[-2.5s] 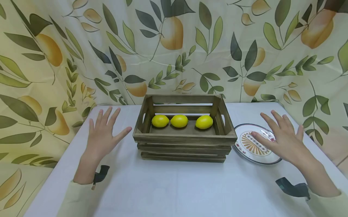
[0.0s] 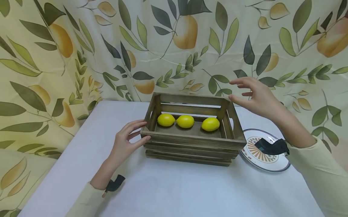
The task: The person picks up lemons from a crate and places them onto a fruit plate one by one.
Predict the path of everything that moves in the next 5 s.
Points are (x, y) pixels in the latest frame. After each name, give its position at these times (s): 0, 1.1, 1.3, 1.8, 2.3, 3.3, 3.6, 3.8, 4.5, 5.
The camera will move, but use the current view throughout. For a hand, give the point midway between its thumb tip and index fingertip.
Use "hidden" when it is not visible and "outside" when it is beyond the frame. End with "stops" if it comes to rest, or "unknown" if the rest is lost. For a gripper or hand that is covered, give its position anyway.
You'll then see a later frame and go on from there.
yellow lemon: (185, 122) (185, 122) (185, 122) (185, 122) (185, 122) (188, 125) (187, 125) (187, 123) (186, 117) (188, 114)
right hand: (236, 92) (202, 95) (197, 100) (185, 105) (184, 114) (189, 125) (188, 126) (188, 125) (187, 118) (190, 115)

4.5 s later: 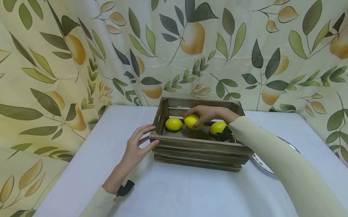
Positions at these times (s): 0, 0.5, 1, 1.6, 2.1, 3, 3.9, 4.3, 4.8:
yellow lemon: (193, 121) (196, 118) (204, 112) (219, 112) (237, 112) (271, 120) (279, 140) stops
right hand: (195, 122) (197, 119) (205, 114) (219, 114) (236, 112) (271, 120) (279, 139) (279, 141) (280, 138)

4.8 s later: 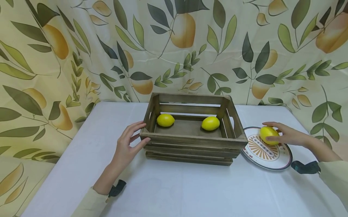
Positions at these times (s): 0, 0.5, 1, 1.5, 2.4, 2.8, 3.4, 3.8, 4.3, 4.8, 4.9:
right hand: (269, 132) (271, 126) (272, 117) (260, 114) (227, 99) (211, 94) (189, 90) (177, 97) (166, 113) (168, 120) (168, 121)

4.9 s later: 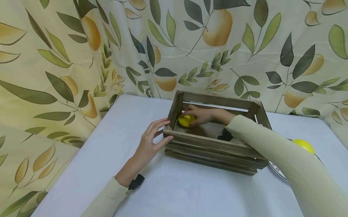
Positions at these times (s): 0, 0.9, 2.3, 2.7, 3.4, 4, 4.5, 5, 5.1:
yellow lemon: (187, 121) (193, 124) (204, 112) (214, 114) (250, 115) (286, 121) (305, 130) (293, 145) (289, 148)
right hand: (191, 121) (195, 125) (206, 113) (216, 114) (253, 116) (289, 122) (307, 128) (297, 143) (293, 146)

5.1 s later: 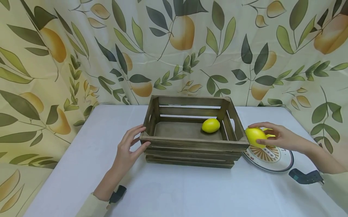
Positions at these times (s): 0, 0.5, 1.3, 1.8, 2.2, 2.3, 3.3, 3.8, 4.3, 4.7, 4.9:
yellow lemon: (256, 137) (254, 145) stops
right hand: (260, 135) (254, 143) (256, 136) (258, 124) (253, 113) (251, 112) (214, 125) (214, 125) (214, 130) stops

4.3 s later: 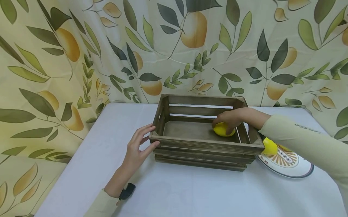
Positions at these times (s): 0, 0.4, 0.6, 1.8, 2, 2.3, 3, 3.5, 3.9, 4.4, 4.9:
yellow lemon: (224, 129) (224, 129) (223, 130) (221, 124) (224, 122) (229, 122) (255, 114) (275, 122) (288, 136) (296, 151) hidden
right hand: (225, 131) (226, 133) (224, 132) (224, 127) (227, 125) (232, 123) (260, 118) (280, 125) (292, 138) (300, 152) unknown

